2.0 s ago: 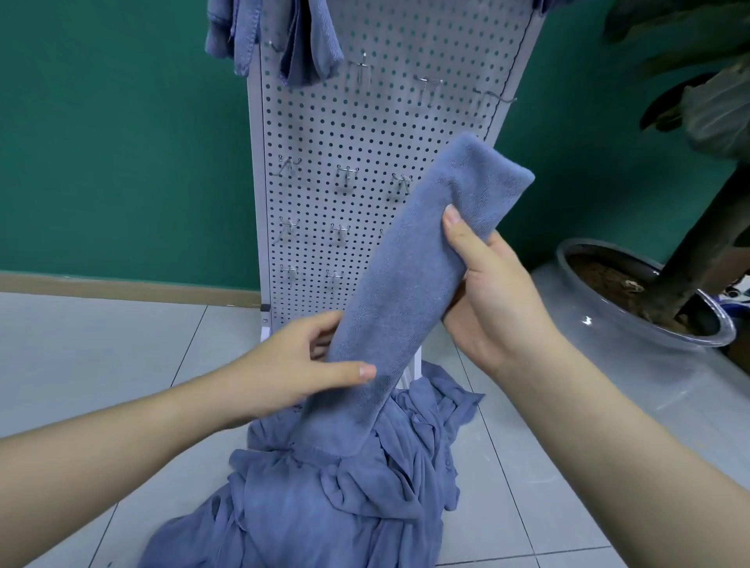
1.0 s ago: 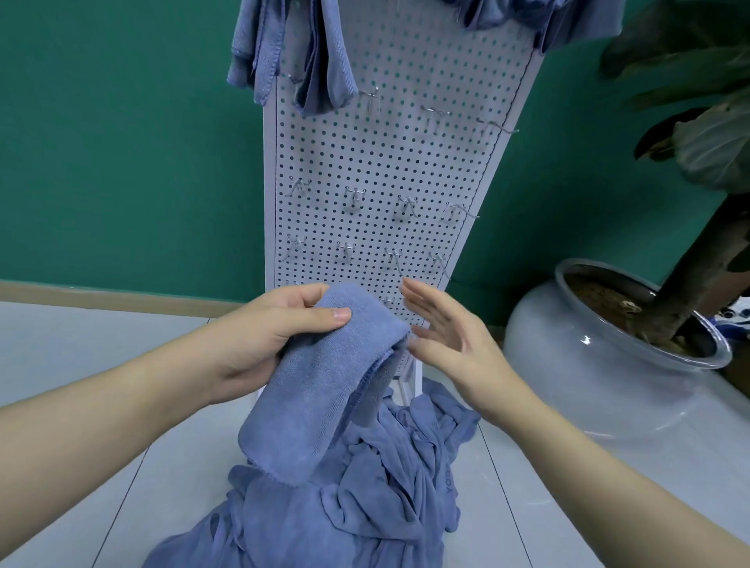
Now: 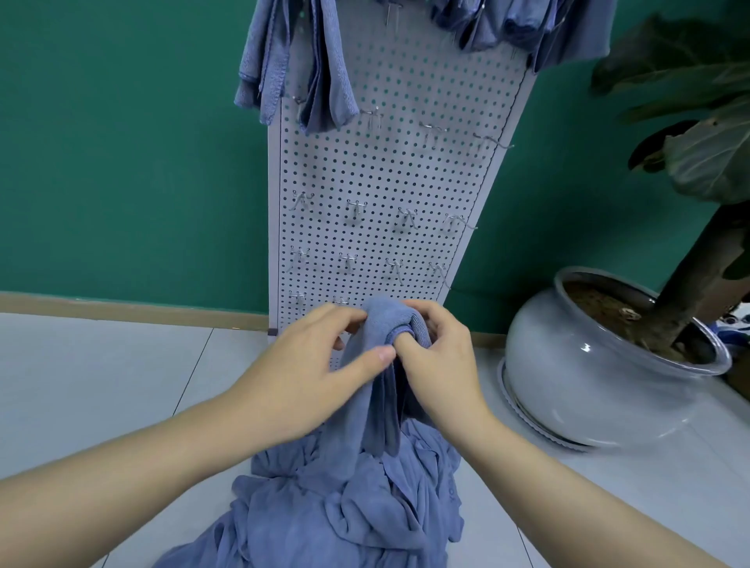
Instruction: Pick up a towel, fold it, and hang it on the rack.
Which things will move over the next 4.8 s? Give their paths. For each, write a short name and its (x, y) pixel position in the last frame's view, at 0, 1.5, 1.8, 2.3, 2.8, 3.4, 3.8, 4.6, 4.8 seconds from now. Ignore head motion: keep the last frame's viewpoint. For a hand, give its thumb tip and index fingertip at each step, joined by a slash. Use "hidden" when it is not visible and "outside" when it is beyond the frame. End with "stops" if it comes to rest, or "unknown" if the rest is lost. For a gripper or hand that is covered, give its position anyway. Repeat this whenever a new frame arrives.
blue towel: (375, 381) outside outside outside (387, 12) (389, 143) stops
blue towel: hidden hidden hidden hidden hidden hidden (345, 407) (346, 383) (347, 355)
left hand: (387, 353)/(378, 326) outside outside (350, 17)/(351, 30) (343, 119)/(355, 119) (299, 347)/(301, 332) (313, 432)/(314, 407) (336, 362)/(332, 369) (346, 320)/(343, 327)
right hand: (398, 335)/(388, 313) outside outside (420, 28)/(393, 15) (402, 92)/(387, 91) (392, 308)/(390, 294) (376, 436)/(374, 428) (336, 409)/(363, 374) (333, 371)/(353, 350)

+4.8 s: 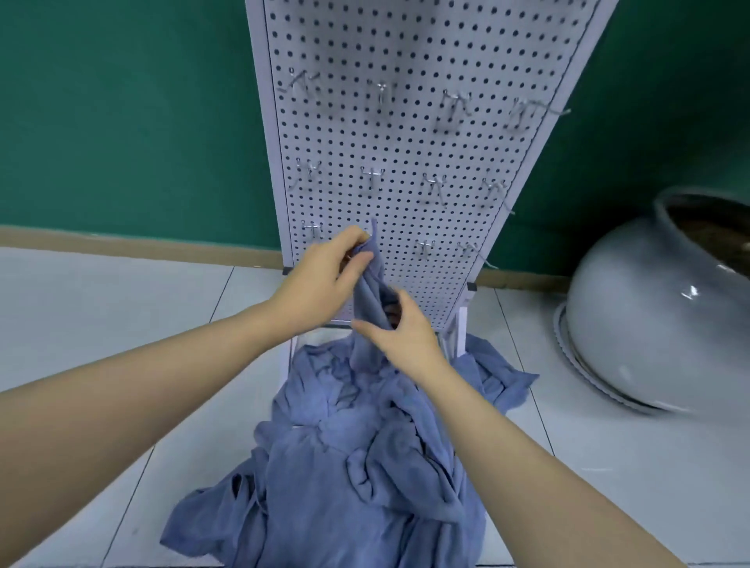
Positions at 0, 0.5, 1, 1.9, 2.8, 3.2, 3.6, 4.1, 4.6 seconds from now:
blue towel: (370, 299) (367, 326) (364, 441) (415, 393) (369, 444) (387, 436) (403, 405) (372, 423) (373, 402)
left hand: (366, 252)/(363, 262) (342, 112)/(362, 147) (289, 324)/(290, 345) (387, 420)/(366, 420) (346, 326)/(358, 334) (361, 318)/(295, 357) (370, 343)/(374, 379) (401, 372)/(386, 372) (341, 307)/(364, 320)
right hand: (353, 318)/(379, 291) (463, 187)/(457, 214) (392, 421)/(483, 388) (433, 306)/(414, 303) (370, 400)/(419, 406) (414, 322)/(395, 323) (434, 293)/(402, 299) (388, 356)/(344, 344) (429, 300)/(452, 356)

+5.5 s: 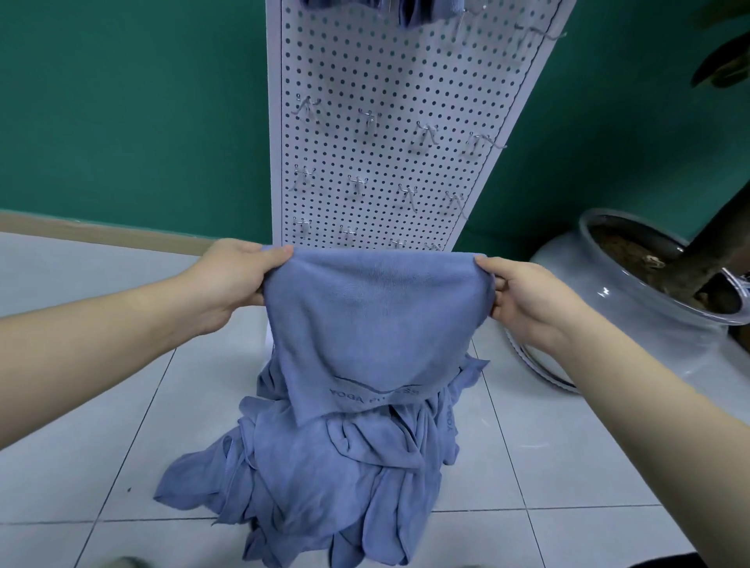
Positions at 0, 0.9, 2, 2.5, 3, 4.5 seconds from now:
blue towel: (375, 326) (369, 302) (380, 279) (378, 287) (367, 321) (343, 350)
left hand: (290, 251)/(298, 265) (274, 198)/(278, 226) (271, 190)/(279, 207) (271, 206)/(250, 193) (292, 252)/(283, 261) (367, 294)/(349, 273)
right hand: (472, 262)/(459, 271) (484, 253)/(490, 260) (519, 219)/(504, 224) (502, 227)/(516, 213) (440, 281)/(444, 285) (366, 283)/(358, 302)

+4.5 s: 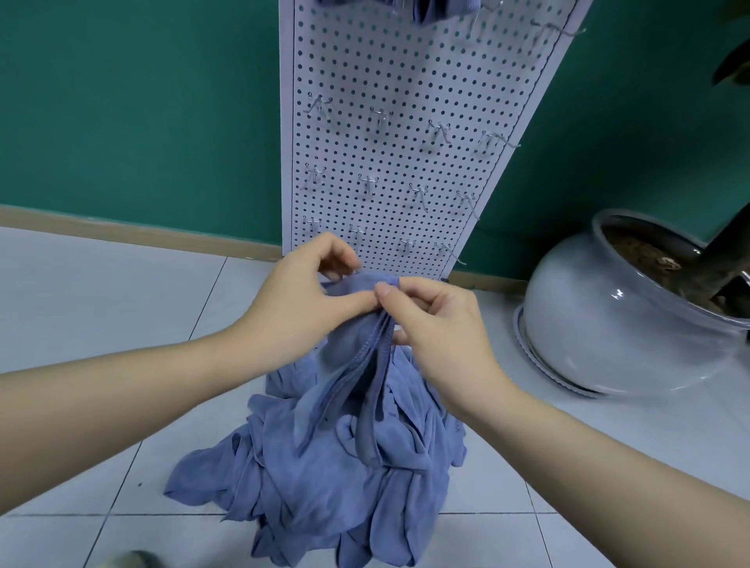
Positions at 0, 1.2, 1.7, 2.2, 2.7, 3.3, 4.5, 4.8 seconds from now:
blue towel: (355, 351) (403, 334) (386, 311) (376, 329) (350, 342) (352, 328) (365, 318) (381, 293)
left hand: (379, 295)/(361, 273) (365, 271)/(330, 262) (339, 247)/(351, 259) (363, 290)/(349, 267) (353, 284)/(316, 287) (351, 273)/(319, 275) (385, 299)/(363, 273) (392, 308)/(396, 294)
right hand: (378, 283)/(370, 302) (444, 228)/(438, 269) (433, 247)/(414, 262) (409, 252)/(415, 292) (371, 286)/(386, 338) (392, 275)/(395, 318) (396, 256)/(377, 257) (423, 213)/(399, 208)

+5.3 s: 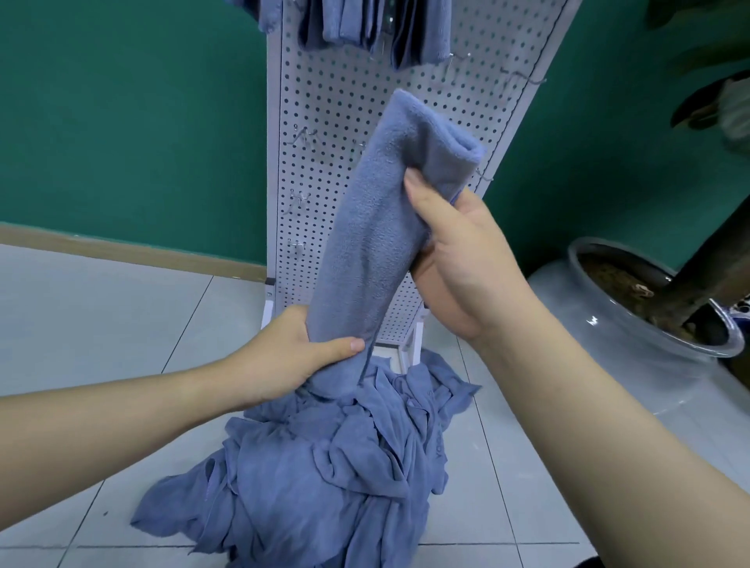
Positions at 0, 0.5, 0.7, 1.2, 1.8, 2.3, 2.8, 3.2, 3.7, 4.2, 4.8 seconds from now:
blue towel: (377, 240) (434, 228) (424, 240) (391, 274) (337, 252) (450, 150) outside outside outside outside outside
left hand: (363, 341)/(363, 325) (327, 415)/(335, 398) (351, 348)/(364, 295) (372, 289)/(381, 280) (370, 224)/(382, 223) (427, 112)/(432, 106) outside outside outside outside (383, 203)/(395, 178)
right hand: (402, 184)/(382, 171) (491, 154)/(468, 151) (463, 180)/(438, 176) (448, 214)/(435, 213) (377, 279)/(392, 189) (462, 164)/(443, 128) outside outside outside outside (418, 211)/(411, 201)

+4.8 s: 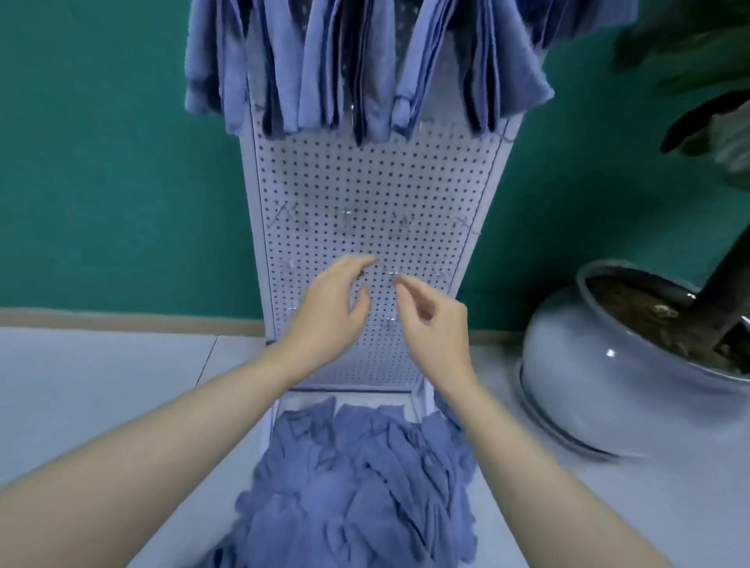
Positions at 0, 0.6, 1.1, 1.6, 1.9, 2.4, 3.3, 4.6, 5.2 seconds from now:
blue towel: hidden (371, 503) (379, 445) (409, 396) (405, 426) (365, 469) (319, 508) (329, 481) (353, 461)
left hand: (364, 286)/(374, 258) (334, 488)/(343, 481) (357, 421)/(359, 425) (364, 315)/(343, 326) (387, 338)/(382, 340) (373, 403)/(336, 410) (319, 431)/(328, 427) (334, 432)/(338, 423) (286, 378)/(285, 412)
right hand: (401, 291)/(393, 279) (387, 495)/(394, 487) (378, 398)/(377, 411) (442, 302)/(429, 314) (444, 297)/(439, 332) (360, 429)/(364, 378) (315, 425)/(334, 460) (357, 421)/(346, 437) (424, 365)/(402, 383)

